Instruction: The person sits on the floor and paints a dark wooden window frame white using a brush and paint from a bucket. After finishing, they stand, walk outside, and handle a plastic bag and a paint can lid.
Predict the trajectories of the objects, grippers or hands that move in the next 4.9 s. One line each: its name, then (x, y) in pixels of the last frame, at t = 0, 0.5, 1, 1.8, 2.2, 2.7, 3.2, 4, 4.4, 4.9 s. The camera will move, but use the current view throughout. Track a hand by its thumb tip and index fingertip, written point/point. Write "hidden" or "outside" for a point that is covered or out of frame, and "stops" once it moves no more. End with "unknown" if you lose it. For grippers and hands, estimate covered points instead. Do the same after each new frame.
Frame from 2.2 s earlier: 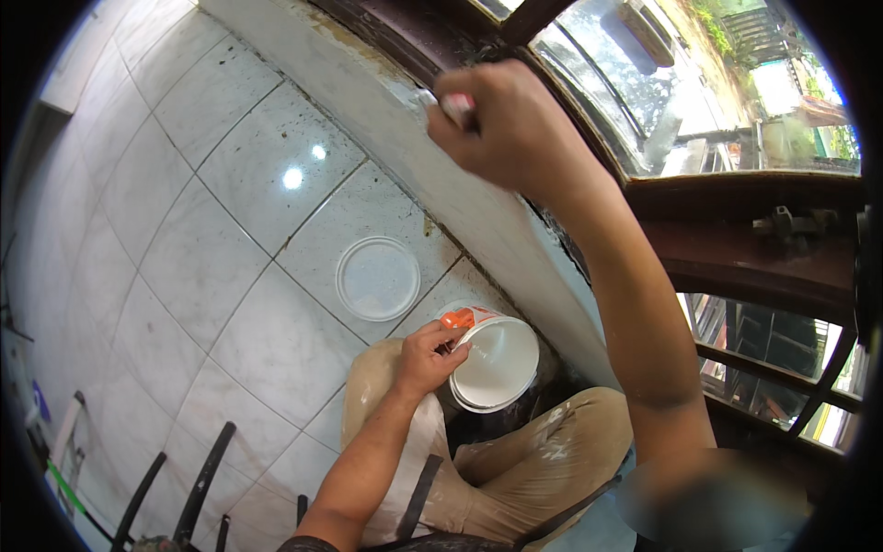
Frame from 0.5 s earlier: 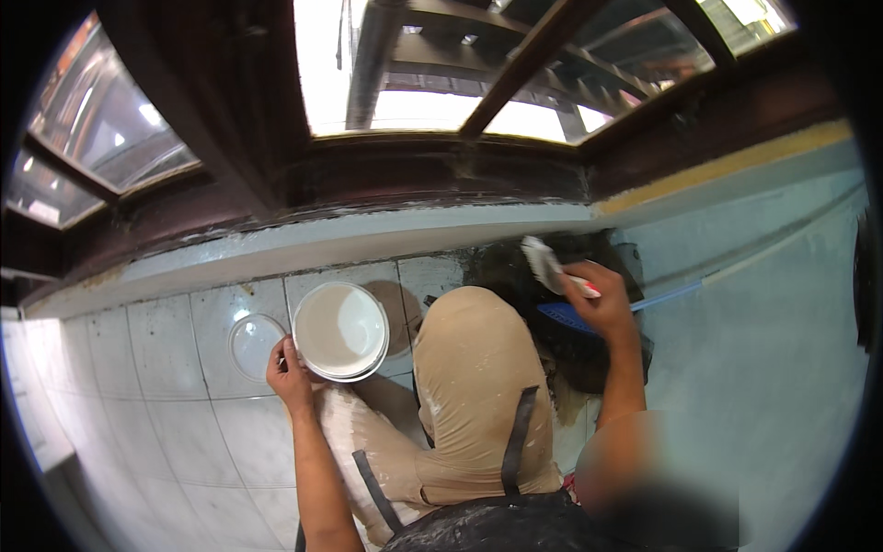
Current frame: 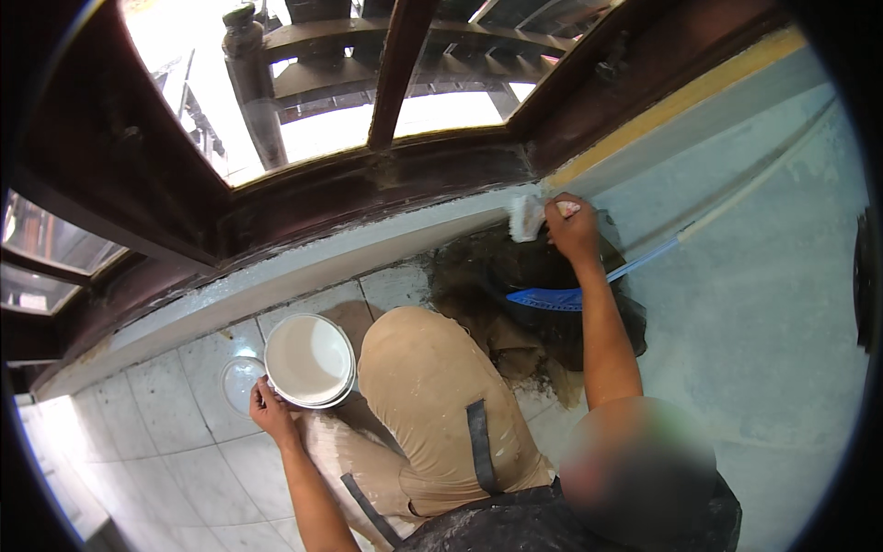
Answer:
wide paintbrush coated in white paint: (539, 215) (503, 246) (494, 204) (238, 349) (243, 352) (224, 385) (210, 416) (219, 410) (236, 399) (236, 383)
left hand: (260, 381)/(271, 379) (255, 383)/(270, 380) (286, 404)/(258, 403) (306, 413)/(284, 411) (304, 411)/(283, 409) (299, 414)/(279, 413) (294, 415)/(279, 416) (293, 415)/(278, 415) (298, 409)/(278, 413) (300, 406)/(279, 410)
right hand: (548, 203)/(551, 214) (512, 245)/(514, 244) (557, 181)/(540, 187) (222, 335)/(241, 330) (221, 343)/(240, 338) (225, 395)/(237, 388) (219, 416)/(238, 408) (233, 415)/(249, 404) (241, 410)/(252, 398) (238, 394)/(249, 387)

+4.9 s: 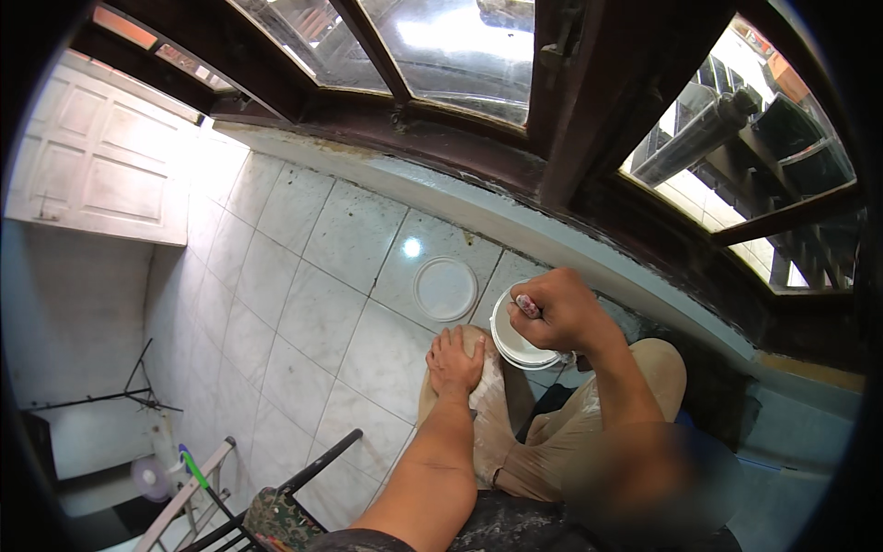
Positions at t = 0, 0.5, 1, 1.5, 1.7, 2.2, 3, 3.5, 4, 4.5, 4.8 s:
wide paintbrush coated in white paint: (526, 305) (518, 309) (533, 316) (506, 311) (481, 301) (483, 297) hidden hidden hidden hidden (564, 365)
right hand: (520, 314)/(532, 317) (512, 315)/(528, 318) (512, 315)/(537, 317) (506, 323)/(511, 316) (488, 314)/(503, 313) (487, 307)/(506, 312) (488, 307)/(500, 306) (508, 311)/(521, 311) (518, 325)/(533, 325) (535, 346)/(545, 348) (564, 353)/(573, 359)

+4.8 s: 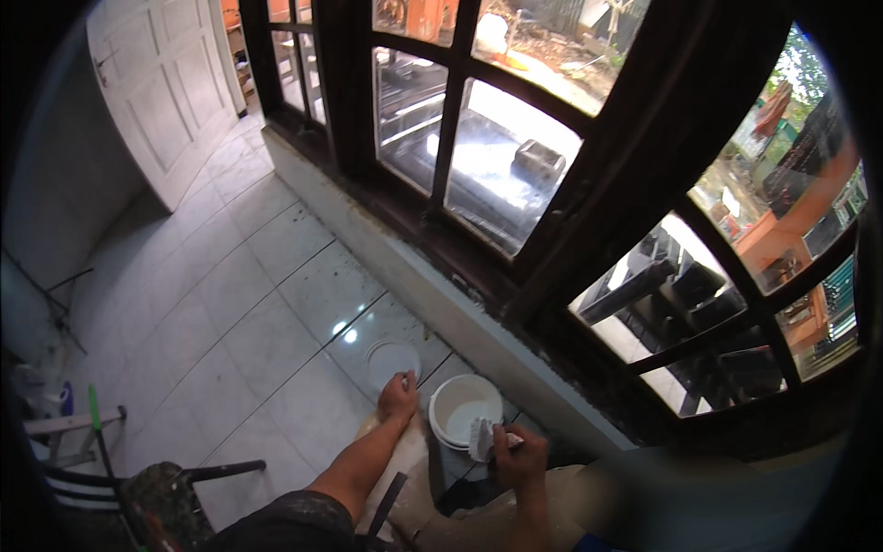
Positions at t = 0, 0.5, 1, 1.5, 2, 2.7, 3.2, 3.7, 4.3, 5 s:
wide paintbrush coated in white paint: (490, 440) (504, 442) (494, 445) (487, 438) (533, 459) (563, 451) (581, 467) (579, 471) (588, 486) (563, 465)
white paint bucket with orange label: (465, 411) (465, 411) (469, 416) (478, 416) (513, 425) (532, 431) stops
white plastic lid with green print: (392, 364) (392, 364) (392, 364) (392, 364) (392, 364) (392, 364) (394, 374) (387, 356) (546, 444) (521, 435)
left hand: (407, 377)/(402, 383) (429, 421)/(422, 414) (424, 403)/(423, 416) (427, 409)/(424, 417) (462, 423)/(455, 426) (467, 428)/(461, 427) (396, 407)/(392, 346) (387, 385)/(384, 323) (528, 485)/(548, 408) (491, 468)/(507, 401)
right hand: (493, 429)/(497, 438) (513, 431)/(515, 441) (509, 431)/(510, 444) (503, 431)/(506, 444) (558, 454)/(557, 456) (600, 452)/(588, 454) (623, 471)/(607, 472) (621, 476)/(603, 477) (622, 505)/(607, 500) (606, 477)/(589, 475)

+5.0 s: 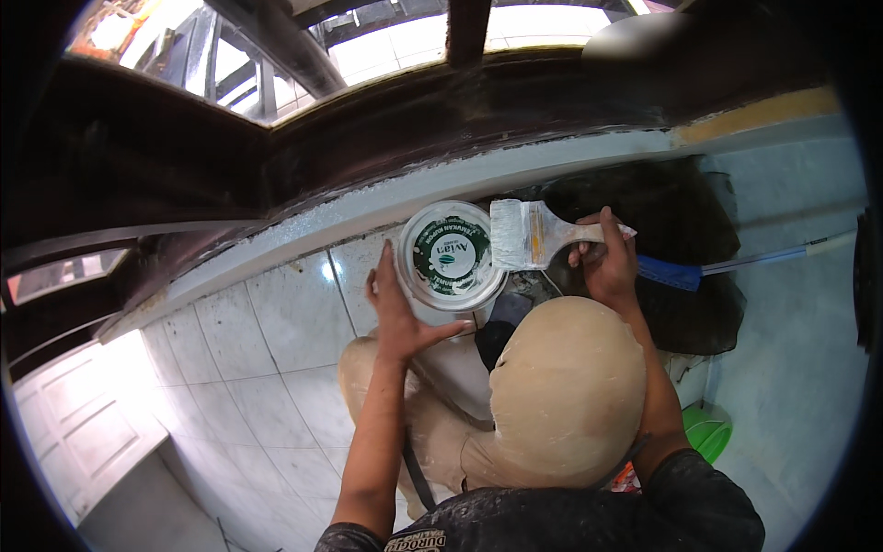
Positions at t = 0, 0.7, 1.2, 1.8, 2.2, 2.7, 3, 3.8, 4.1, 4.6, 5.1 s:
wide paintbrush coated in white paint: (541, 235) (473, 235) (459, 257) (471, 262) (369, 374) (184, 527) (170, 498) (189, 464) (199, 460) hidden hidden
white paint bucket with orange label: (451, 261) (451, 261) (451, 261) (429, 279) (308, 414) (167, 538) (157, 498) (190, 468) (202, 466) stops
white plastic lid with green print: (451, 254) (451, 254) (451, 254) (451, 272) (334, 404) (172, 539) (160, 505) (186, 473) (197, 470) hidden hidden
left hand: (466, 321)/(388, 249) (493, 294)/(399, 257) (443, 304)/(389, 282) (483, 301)/(426, 307) (367, 452)/(337, 435) outside/(195, 547) (168, 517)/(185, 517) (191, 493)/(201, 483) (216, 501)/(228, 488) (163, 505)/(180, 501) (91, 454)/(105, 452)
right hand: (610, 210)/(585, 225) (529, 217)/(508, 226) (521, 217)/(512, 229) (467, 229)/(486, 212) (351, 332)/(385, 308) (140, 483)/(161, 496) (139, 479)/(153, 476) (168, 460)/(180, 456) (171, 449)/(184, 435) (96, 409)/(96, 400) (52, 387)/(54, 371)

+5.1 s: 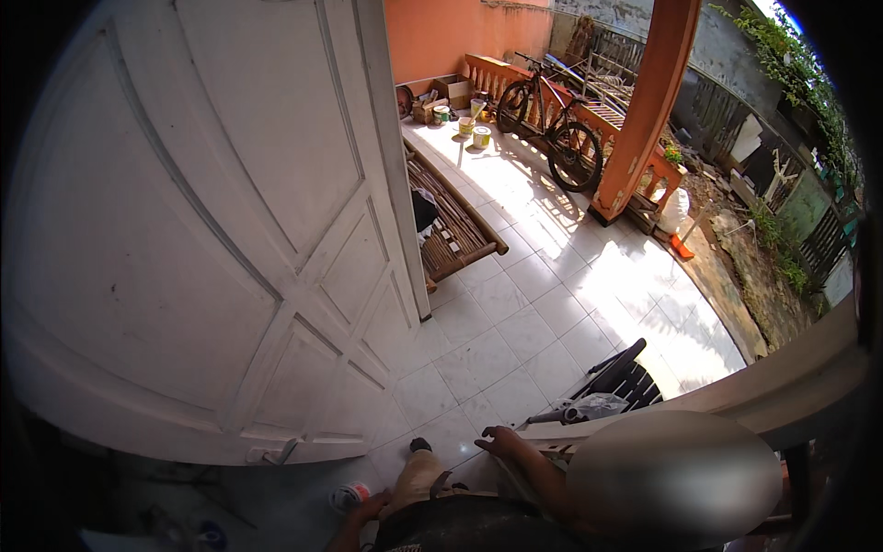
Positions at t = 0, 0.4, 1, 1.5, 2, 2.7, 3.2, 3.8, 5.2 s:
left hand: (402, 484)/(405, 491) (512, 357)/(507, 365) (580, 290)/(574, 292) (580, 223)/(572, 226) (610, 201)/(603, 207) (633, 178)/(631, 185) (663, 174)/(661, 180) (734, 244)/(735, 251) (834, 356)/(834, 358)
right hand: (487, 443)/(499, 437) (535, 408)/(549, 412) (535, 392)/(532, 403) (607, 289)/(600, 295) (662, 251)/(660, 258) (695, 205)/(692, 212) (722, 203)/(723, 210) (763, 283)/(764, 292) (834, 390)/(832, 393)

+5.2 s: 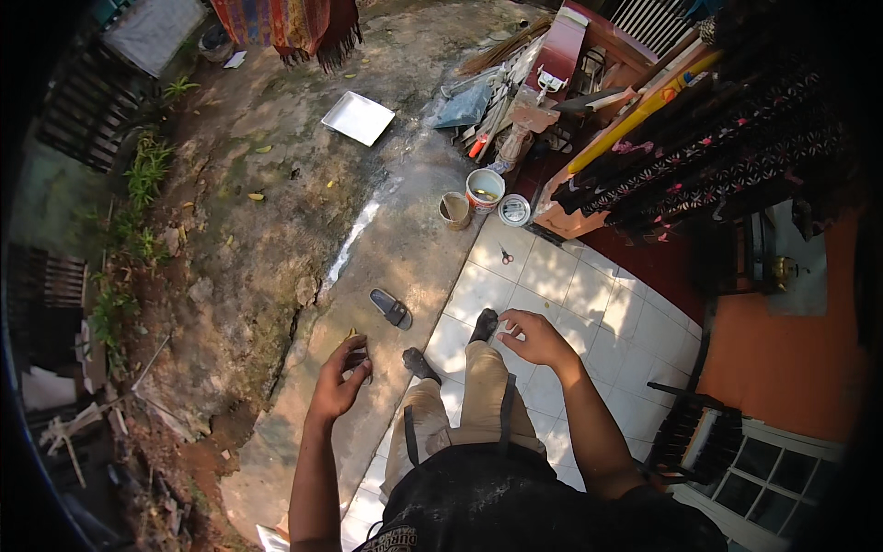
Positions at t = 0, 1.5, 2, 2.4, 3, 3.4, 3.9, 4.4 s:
round metal paint can lid: (484, 192) (475, 170) (481, 166) (423, 205) (427, 233) (428, 191) hidden hidden
left hand: (368, 370)/(361, 344) (479, 357)/(454, 354) (466, 294)/(454, 292) (431, 235)/(429, 239) (433, 276)/(421, 273) (450, 233)/(444, 222) (439, 223)/(440, 225) (444, 222)/(445, 225)
right hand: (500, 337)/(501, 318) (501, 185)/(501, 183) (504, 182)/(503, 178) (446, 228)/(451, 232) (451, 212)/(452, 208) (444, 221)/(445, 212) (471, 193)/(471, 187) (476, 186)/(479, 180)

